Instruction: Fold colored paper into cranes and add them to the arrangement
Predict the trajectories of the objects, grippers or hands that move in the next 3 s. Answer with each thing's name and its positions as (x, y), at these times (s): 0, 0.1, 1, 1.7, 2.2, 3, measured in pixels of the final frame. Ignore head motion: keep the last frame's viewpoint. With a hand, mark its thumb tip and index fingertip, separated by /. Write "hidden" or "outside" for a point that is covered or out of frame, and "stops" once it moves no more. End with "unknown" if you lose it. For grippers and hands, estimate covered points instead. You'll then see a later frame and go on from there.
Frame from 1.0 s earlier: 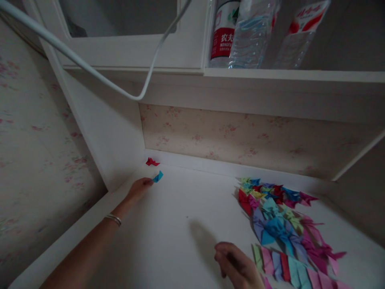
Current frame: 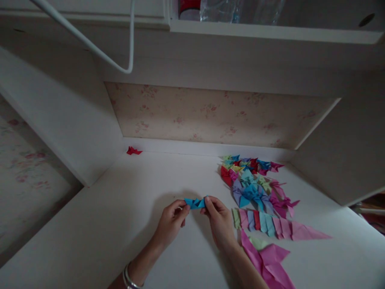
left hand: (190, 206)/(191, 210) (189, 206)/(190, 210) (186, 203)/(188, 207) (188, 204)/(189, 211) (188, 206)/(188, 214) (188, 208)/(186, 204)
right hand: (206, 200)/(202, 201) (205, 200)/(201, 201) (203, 201)/(200, 208) (205, 201)/(201, 208) (205, 202)/(202, 211) (209, 199)/(203, 206)

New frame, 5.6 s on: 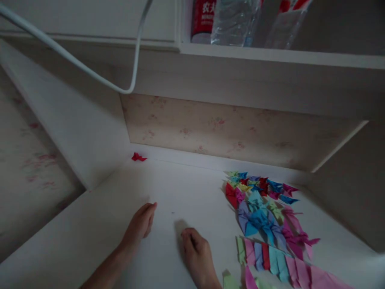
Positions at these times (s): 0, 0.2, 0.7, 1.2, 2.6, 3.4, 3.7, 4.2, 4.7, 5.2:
small red paper crane: (141, 158) (141, 158) (141, 158) (142, 155) (200, 218) (198, 222) (199, 222) (197, 222) (200, 223) (202, 224)
left hand: (161, 202)/(154, 215) (159, 205)/(154, 216) (162, 215)/(160, 220) (169, 220)/(170, 225) (193, 219)/(195, 219) (191, 221)/(192, 220) (191, 221)/(194, 225) (191, 221)/(191, 220) (196, 227)/(193, 224) (194, 223)/(192, 226)
right hand: (185, 231)/(180, 239) (179, 234)/(177, 240) (155, 174)/(154, 172) (138, 166)/(139, 162) (212, 223)/(208, 219) (208, 226)/(203, 226) (210, 227)/(205, 227) (211, 223)/(206, 219) (216, 220)/(210, 226) (218, 219)/(213, 226)

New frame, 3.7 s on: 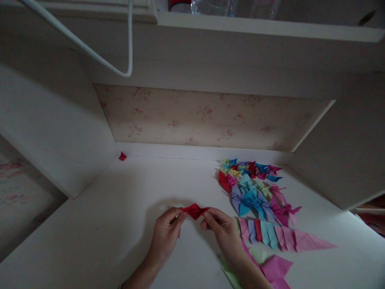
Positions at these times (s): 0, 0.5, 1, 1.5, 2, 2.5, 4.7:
small red paper crane: (194, 211) (192, 212) (196, 212) (198, 213) (198, 217) (199, 217) (285, 175)
left hand: (186, 212)/(189, 215) (186, 212)/(186, 211) (192, 217)/(189, 215) (189, 213)/(188, 217) (191, 213)/(191, 221) (190, 214)/(187, 222) (198, 220)/(199, 227)
right hand: (205, 215)/(201, 215) (206, 211)/(201, 208) (210, 206)/(205, 214) (213, 205)/(208, 213) (211, 208)/(206, 216) (211, 205)/(208, 212) (290, 179)/(286, 180)

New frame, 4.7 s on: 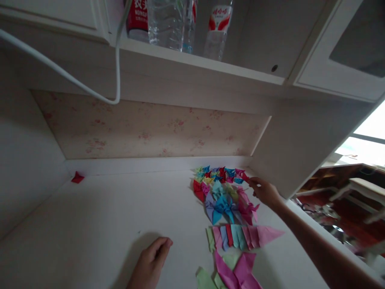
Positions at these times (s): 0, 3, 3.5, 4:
small red paper crane: (77, 177) hidden (76, 174) (103, 262)

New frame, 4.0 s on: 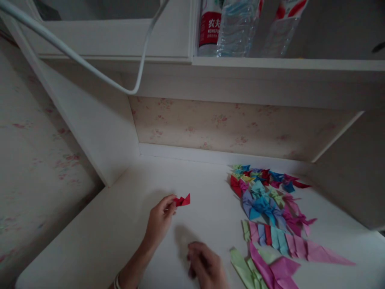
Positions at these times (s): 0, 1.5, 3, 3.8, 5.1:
small red paper crane: (182, 201) (212, 220) (212, 219) (214, 218) (218, 222)
left hand: (175, 203)/(177, 197) (201, 213)/(199, 207) (201, 215)/(201, 209) (202, 214)/(200, 209) (205, 217)/(205, 220)
right hand: (192, 250)/(186, 252) (220, 218)/(214, 217) (219, 219)/(214, 215) (221, 218)/(216, 217) (225, 217)/(218, 221)

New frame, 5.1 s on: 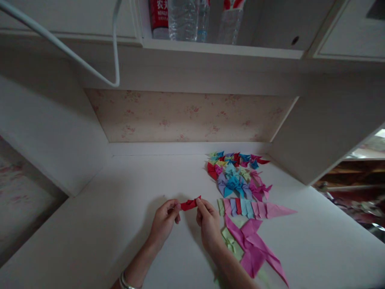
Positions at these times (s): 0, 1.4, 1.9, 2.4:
small red paper crane: (190, 204) (270, 162) (267, 163) (271, 159)
left hand: (182, 203)/(182, 206) (265, 161)/(264, 161) (265, 160)/(262, 160) (203, 193)/(201, 198)

